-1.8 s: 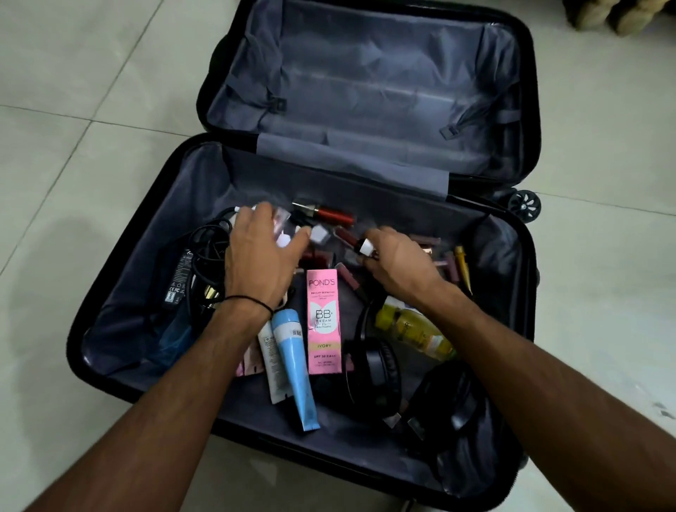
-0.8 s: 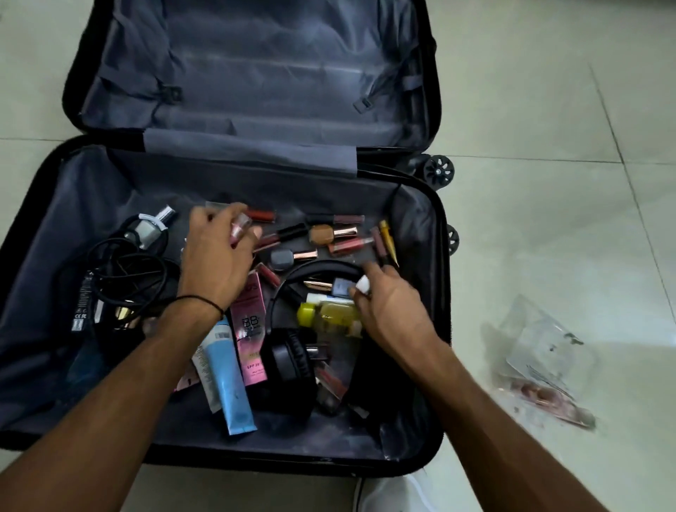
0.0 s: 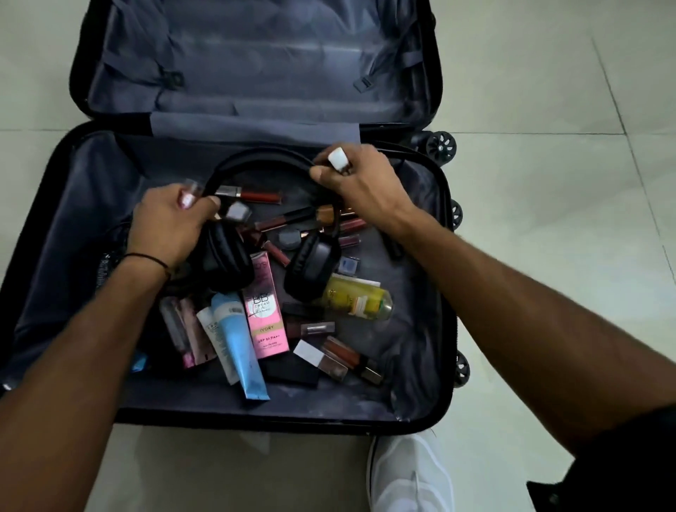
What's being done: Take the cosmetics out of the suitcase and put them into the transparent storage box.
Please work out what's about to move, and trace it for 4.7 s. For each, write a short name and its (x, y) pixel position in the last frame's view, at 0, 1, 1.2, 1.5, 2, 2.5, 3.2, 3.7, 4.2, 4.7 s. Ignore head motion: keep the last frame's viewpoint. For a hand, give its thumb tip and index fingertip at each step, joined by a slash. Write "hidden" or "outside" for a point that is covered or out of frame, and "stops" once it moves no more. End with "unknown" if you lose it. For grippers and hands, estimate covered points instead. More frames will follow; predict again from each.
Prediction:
black headphones: (270, 224) (243, 229) stops
white-capped lip gloss: (340, 163) (376, 280) (376, 260) (384, 254) (356, 332) (348, 329) (368, 285) (300, 311) (307, 305) (311, 292)
pink-capped lip gloss: (189, 195) (142, 194) (254, 252) (291, 280) (304, 310) (288, 309) (217, 301) (226, 320) (227, 320) hidden
yellow bottle: (356, 298) (362, 279) (364, 261) (369, 258) (382, 258) stops
light blue tube: (240, 346) (240, 346) (240, 346) (240, 346) (240, 346) (240, 346) (240, 346) (266, 348) (250, 310) (249, 305)
white cream tube: (218, 346) (218, 346) (218, 346) (218, 346) (218, 346) (218, 346) hidden hidden hidden (232, 341)
white and gold rectangular lipstick: (320, 360) (320, 360) (320, 360) (320, 360) (320, 360) (325, 356) (334, 344) stops
peach lip gloss with gold cap: (353, 360) (353, 360) (353, 360) (353, 360) (338, 354) (343, 342) (351, 324) hidden hidden hidden
left hand: (218, 195)/(202, 216) (164, 180)/(158, 180) (268, 239)/(267, 233) (305, 276)/(306, 272) (314, 315)/(318, 300) (303, 318)/(292, 314) (241, 287)/(230, 320) (243, 314)/(250, 329) (245, 317)/(249, 322) (226, 338)/(221, 335)
right hand: (315, 171)/(320, 175) (359, 288)/(384, 276) (359, 270)/(383, 257) (369, 266)/(385, 239) (344, 352)/(345, 335) (349, 356)/(351, 325) (355, 294)/(354, 295) (296, 323)/(293, 315) (291, 323)/(299, 305) (292, 303)/(308, 298)

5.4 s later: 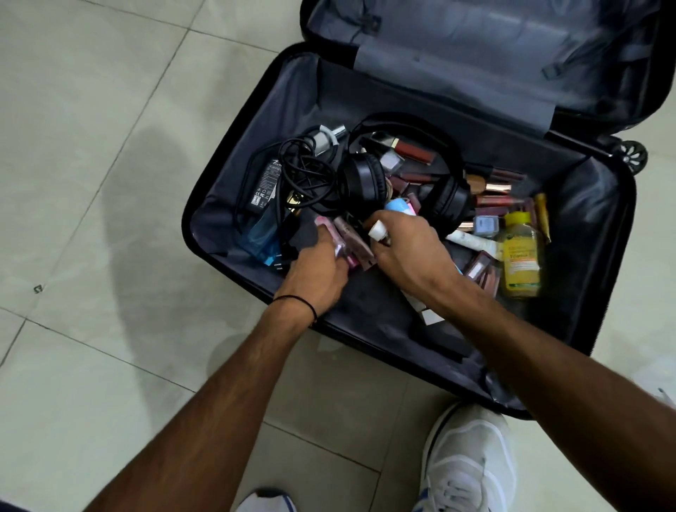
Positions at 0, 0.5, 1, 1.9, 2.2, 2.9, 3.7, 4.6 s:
black headphones: (407, 174) (407, 174) (402, 172) (427, 182) (382, 153) (313, 146) (330, 144) (323, 151)
white-capped lip gloss: (379, 232) (381, 252) (410, 204) (512, 230) (502, 218) (422, 206) (432, 228) (434, 219)
pink-capped lip gloss: hidden (319, 229) hidden hidden hidden hidden (305, 161) (363, 234)
small pink-capped bottle: (336, 241) (366, 277) stops
slim rose-pink tube: (355, 243) (371, 263) stops
left hand: (341, 254)/(324, 215) (328, 231)/(324, 225) (344, 187)/(337, 220) (373, 180)/(344, 188) (309, 152)/(299, 170) (260, 152)/(252, 170) (327, 158)/(308, 133) (376, 237)/(374, 172)
right hand: (372, 236)/(368, 232) (383, 262)/(359, 248) (407, 203)/(410, 192) (481, 213)/(480, 258) (476, 200)/(469, 224) (397, 209)/(413, 205) (403, 243)/(420, 241) (405, 225)/(413, 231)

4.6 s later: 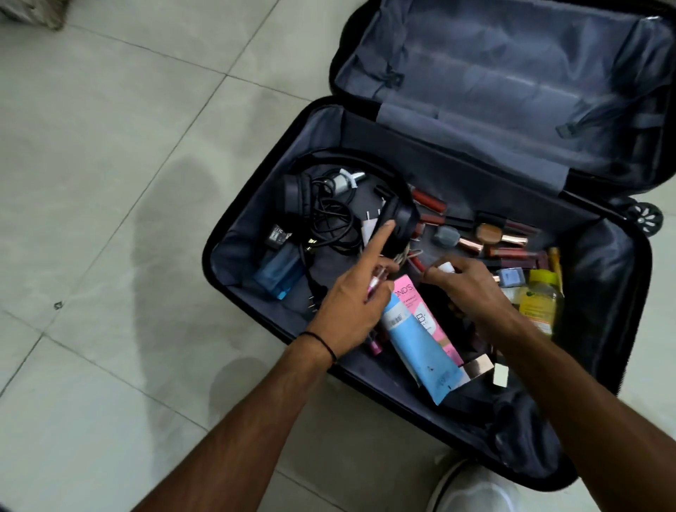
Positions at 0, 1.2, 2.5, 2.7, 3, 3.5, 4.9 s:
black headphones: (344, 203) (350, 189) stops
white-capped lip gloss: (447, 269) (450, 271) (488, 292) (510, 310) (471, 321) (467, 302) (529, 315)
pink-capped lip gloss: (376, 281) hidden (403, 292) (371, 246) (356, 251) (384, 283) (333, 257)
light blue tube: (419, 346) (419, 346) (430, 333) (385, 284) (352, 283) (337, 311) (337, 311)
pink Pond's BB cream box: (426, 320) (426, 320) (426, 320) (426, 320) (435, 318) (425, 317) (345, 281)
left hand: (389, 285)/(391, 223) (354, 307)/(353, 278) (434, 302)/(409, 304) (402, 260)/(378, 257) (374, 265)/(356, 245) (400, 286)/(382, 295) (359, 266)/(353, 256)
right hand: (418, 272)/(426, 279) (425, 269)/(427, 283) (465, 282)/(462, 278) (491, 299)/(486, 303) (436, 317)/(451, 314) (436, 314)/(451, 313) (510, 316)/(519, 316)

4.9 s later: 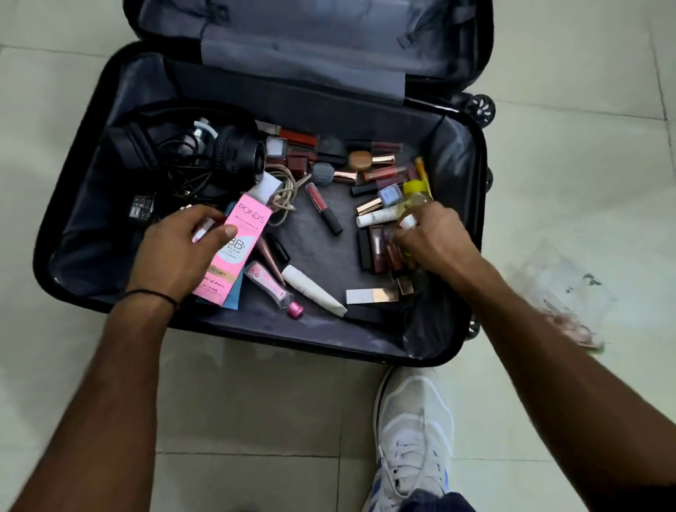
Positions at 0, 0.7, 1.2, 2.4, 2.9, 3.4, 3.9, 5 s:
white-capped lip gloss: (408, 224) (415, 221) (590, 296) (608, 372) (592, 356) (592, 351) (604, 356) hidden
pink-capped lip gloss: (203, 228) (329, 260) (515, 259) (548, 313) (544, 309) (568, 331) (560, 326) hidden
left hand: (235, 229)/(228, 220) (351, 258)/(339, 265) (553, 259)/(526, 272) (564, 326)/(565, 319) (554, 320)/(557, 305) (574, 337)/(583, 317) (534, 357)/(561, 310) (504, 246)/(524, 236)
right hand: (393, 229)/(402, 228) (391, 220)/(396, 228) (603, 258)/(590, 277) (624, 366)/(609, 361) (583, 352)/(600, 351) (601, 361)/(608, 347) (638, 359)/(637, 358) (566, 272)/(566, 252)

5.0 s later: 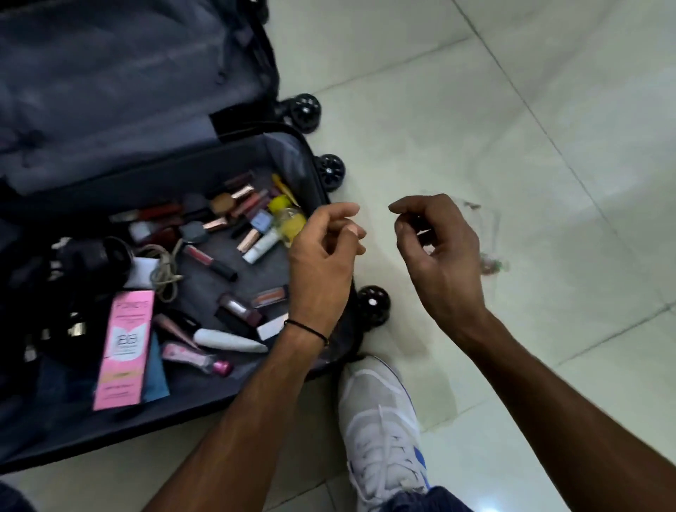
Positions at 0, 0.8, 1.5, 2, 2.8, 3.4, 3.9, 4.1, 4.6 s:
yellow bottle: (289, 222) (282, 257) (287, 254) (281, 247) (273, 264) stops
blue nail polish with gold cap: (256, 229) (251, 237) (217, 263) (219, 274) (229, 292) stops
peach lip gloss with gold cap: (270, 297) (270, 297) (270, 297) (270, 297) (237, 295) (168, 282) stops
brown nail polish with gold cap: (229, 201) (229, 201) (229, 201) (229, 201) (229, 201) (226, 204) (223, 207) (228, 209) (240, 215)
grey nail polish with gold cap: (201, 229) (201, 229) (201, 229) (201, 229) (201, 229) (201, 229) (201, 229) (200, 231) (224, 249)
left hand: (348, 228)/(357, 213) (263, 252)/(250, 224) (204, 269)/(209, 267) (207, 263)/(208, 279) (227, 283)/(207, 253) (222, 273)/(207, 249) (211, 287)/(210, 273) (190, 278)/(190, 263) (181, 283)/(157, 257)
right hand: (405, 226)/(393, 211) (286, 283)/(278, 223) (283, 248)/(286, 221) (279, 219)/(272, 202) (270, 291)/(259, 259) (246, 231)/(222, 208) (229, 237)/(222, 223) (210, 240)/(179, 209) (242, 254)/(243, 244)

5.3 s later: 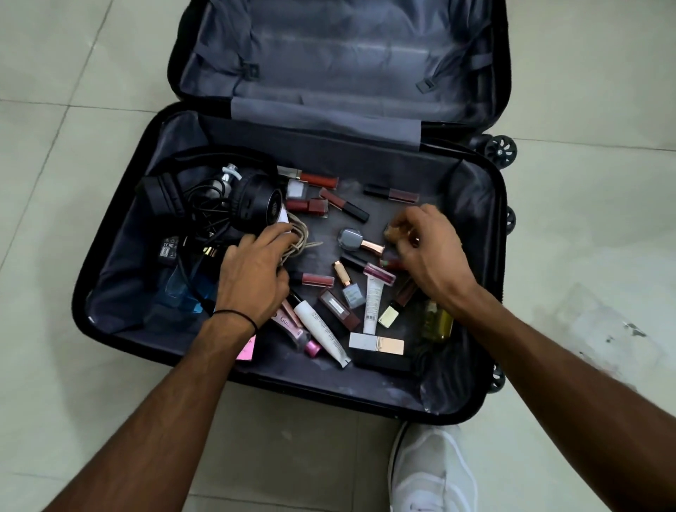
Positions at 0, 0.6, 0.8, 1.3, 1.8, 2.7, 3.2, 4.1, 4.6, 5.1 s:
slim rose-pink tube: (292, 314) (292, 314) (294, 316) (299, 322) (305, 328) (294, 322) (288, 319) stops
small white tube: (373, 304) (373, 304) (373, 304) (376, 299) (380, 284) stops
white and gold rectangular lipstick: (376, 344) (363, 338) (362, 328) (366, 327) (391, 335) (397, 331) stops
transparent storage box with lid: (610, 340) (610, 340) (610, 340) (610, 340) (610, 340) (610, 340) (610, 340) (598, 381) (624, 397) (621, 410)
left hand: (278, 270)/(296, 234) (282, 315)/(310, 297) (273, 309)/(299, 292) (294, 318)/(298, 310) (295, 306)/(307, 303) (316, 285)/(328, 275) (406, 299)/(415, 299) (584, 400)/(583, 373) (563, 392)/(576, 362) (571, 393)/(587, 364)
right hand: (397, 234)/(393, 230) (349, 343)/(364, 287) (351, 332)/(370, 274) (354, 326)/(372, 272) (377, 307)/(382, 273) (384, 296)/(384, 275) (453, 296)/(437, 281) (638, 372)/(639, 357) outside (638, 465)/outside

